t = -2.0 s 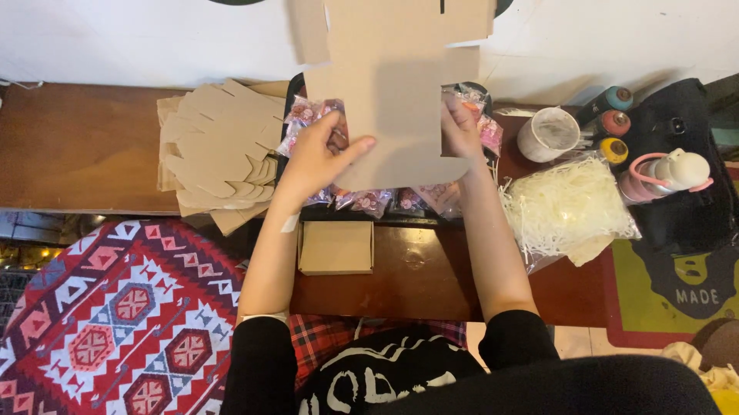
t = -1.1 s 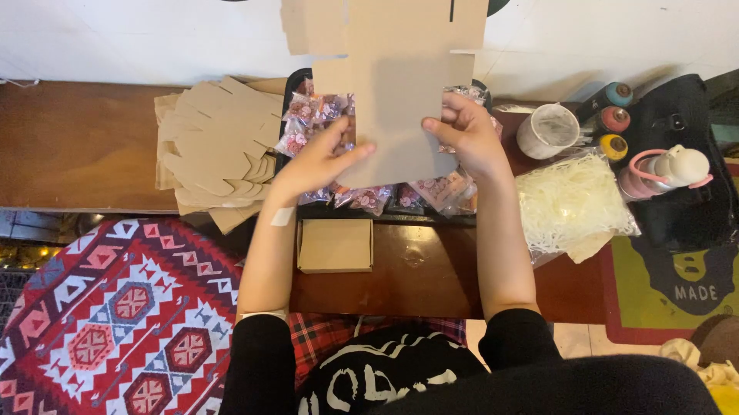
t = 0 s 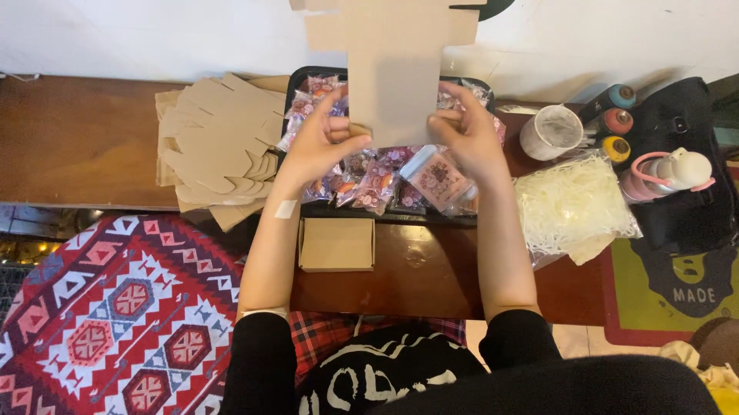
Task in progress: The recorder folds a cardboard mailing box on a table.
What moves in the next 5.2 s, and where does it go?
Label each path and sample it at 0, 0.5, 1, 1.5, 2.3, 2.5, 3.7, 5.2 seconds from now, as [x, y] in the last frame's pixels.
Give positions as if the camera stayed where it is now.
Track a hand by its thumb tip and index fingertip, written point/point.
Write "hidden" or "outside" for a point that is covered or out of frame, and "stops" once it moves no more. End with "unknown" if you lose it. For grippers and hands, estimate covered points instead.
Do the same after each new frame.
foldable brown cardboard mailing box: [393, 52] [393, 52] [382, 52] [409, 57] [391, 58] [405, 65] [407, 80] [383, 80]
left hand: [367, 142]/[348, 87] [361, 140]/[346, 98] [358, 137]/[333, 96] [313, 86]/[331, 76] [273, 86]/[301, 70] [335, 96]/[329, 80] [329, 101]/[293, 75] [341, 111]/[329, 77]
right hand: [433, 124]/[437, 86] [446, 144]/[433, 99] [397, 144]/[413, 124] [405, 148]/[398, 116] [373, 159]/[377, 154] [376, 158]/[381, 151] [451, 115]/[452, 106] [536, 75]/[473, 50]

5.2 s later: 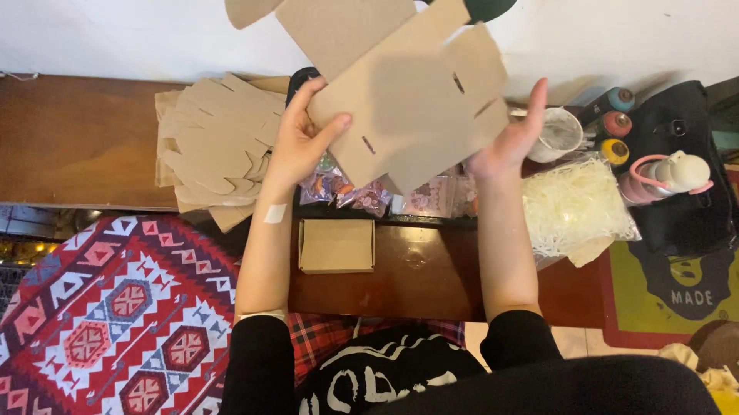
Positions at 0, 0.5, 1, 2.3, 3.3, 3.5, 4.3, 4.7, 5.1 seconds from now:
foldable brown cardboard mailing box: [387, 86] [399, 87] [386, 86] [402, 145] [395, 140] [400, 134] [431, 104] [419, 122] [415, 119]
left hand: [345, 117]/[333, 82] [336, 123]/[310, 84] [328, 110]/[308, 73] [352, 143]/[358, 100] [346, 111]/[351, 106] [331, 96]/[341, 101] [389, 164]/[357, 76] [379, 173]/[374, 122] [383, 162]/[373, 124]
right hand: [539, 82]/[476, 57] [479, 93]/[489, 77] [521, 122]/[486, 80] [443, 158]/[441, 97] [450, 137]/[447, 123] [463, 124]/[459, 109] [491, 99]/[481, 98] [474, 111]/[468, 93] [467, 112]/[461, 91]

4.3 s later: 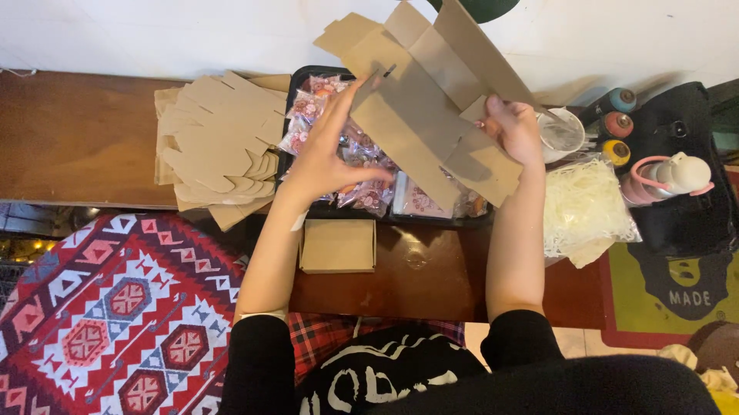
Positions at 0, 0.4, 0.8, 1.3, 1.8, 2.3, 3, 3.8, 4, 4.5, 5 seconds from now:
foldable brown cardboard mailing box: [433, 104] [422, 121] [417, 118] [410, 104] [407, 102] [387, 99] [380, 102] [392, 92] [387, 93] [386, 86] [408, 140]
left hand: [391, 163]/[360, 74] [381, 173]/[376, 121] [385, 161]/[375, 123] [373, 120]/[344, 80] [404, 158]/[363, 114] [399, 165]/[344, 69] [403, 150]/[335, 68] [404, 159]/[314, 86] [411, 177]/[317, 81] [382, 148]/[291, 65] [394, 195]/[361, 75]
right hand: [493, 100]/[483, 98] [476, 112]/[470, 93] [469, 112]/[464, 91] [452, 110]/[453, 84] [450, 111]/[451, 82] [430, 133]/[434, 97] [405, 141]/[422, 120] [452, 110]/[426, 96] [439, 113]/[411, 107] [419, 158]/[403, 135] [483, 108]/[511, 67]

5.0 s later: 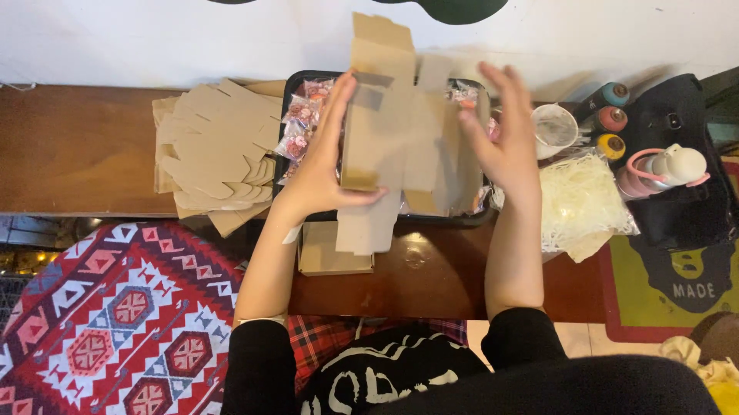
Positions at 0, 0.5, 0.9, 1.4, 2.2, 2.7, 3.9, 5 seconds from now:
foldable brown cardboard mailing box: [398, 138] [396, 145] [390, 148] [377, 157] [373, 169] [373, 170] [377, 188] [381, 206]
left hand: [387, 193]/[350, 75] [383, 196]/[354, 84] [386, 218]/[360, 91] [329, 113]/[331, 86] [342, 122]/[346, 101] [338, 111]/[350, 109] [366, 145]/[374, 114] [381, 163]/[392, 122]
right hand: [471, 105]/[497, 63] [418, 212]/[455, 89] [388, 209]/[406, 103] [377, 213]/[384, 119] [370, 220]/[365, 143] [364, 219]/[378, 124] [381, 157]/[392, 110] [384, 156]/[391, 133]

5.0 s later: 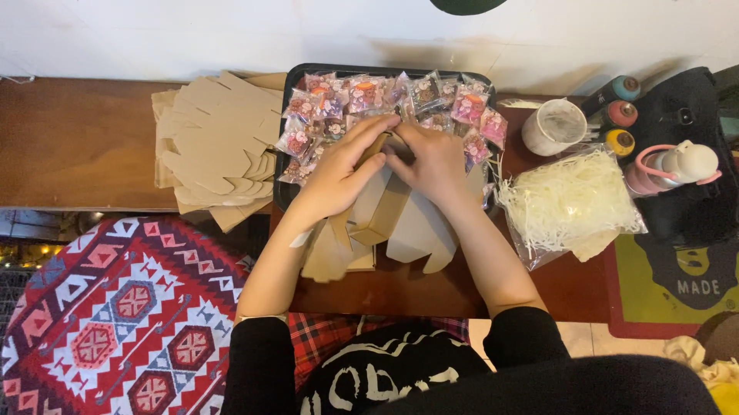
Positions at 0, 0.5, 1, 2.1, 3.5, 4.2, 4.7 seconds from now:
foldable brown cardboard mailing box: [383, 202] [384, 197] [375, 111] [395, 94] [413, 90] [423, 89] [424, 95]
left hand: [383, 157]/[394, 115] [376, 151]/[388, 118] [304, 109]/[304, 96] [380, 160]/[348, 87] [385, 146]/[390, 148] [392, 152]/[394, 158] [396, 163]/[396, 162]
right hand: [386, 150]/[393, 127] [386, 151]/[387, 125] [385, 147]/[391, 101] [411, 147]/[401, 122] [420, 116]/[418, 109] [416, 123]/[424, 103] [408, 127]/[408, 115]

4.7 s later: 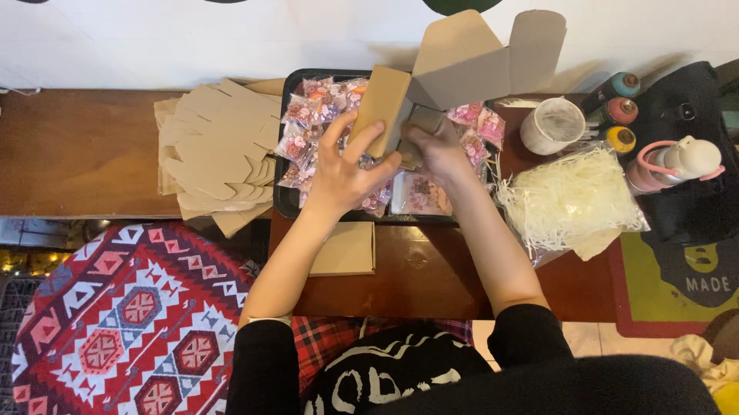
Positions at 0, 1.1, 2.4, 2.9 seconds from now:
foldable brown cardboard mailing box: [421, 98] [391, 116] [391, 113] [359, 116]
left hand: [395, 166]/[395, 164] [368, 150]/[349, 108] [350, 118]/[341, 91] [321, 110]/[332, 110]
right hand: [406, 129]/[406, 117] [415, 125]/[415, 127] [431, 103]/[424, 107] [416, 107]/[411, 118]

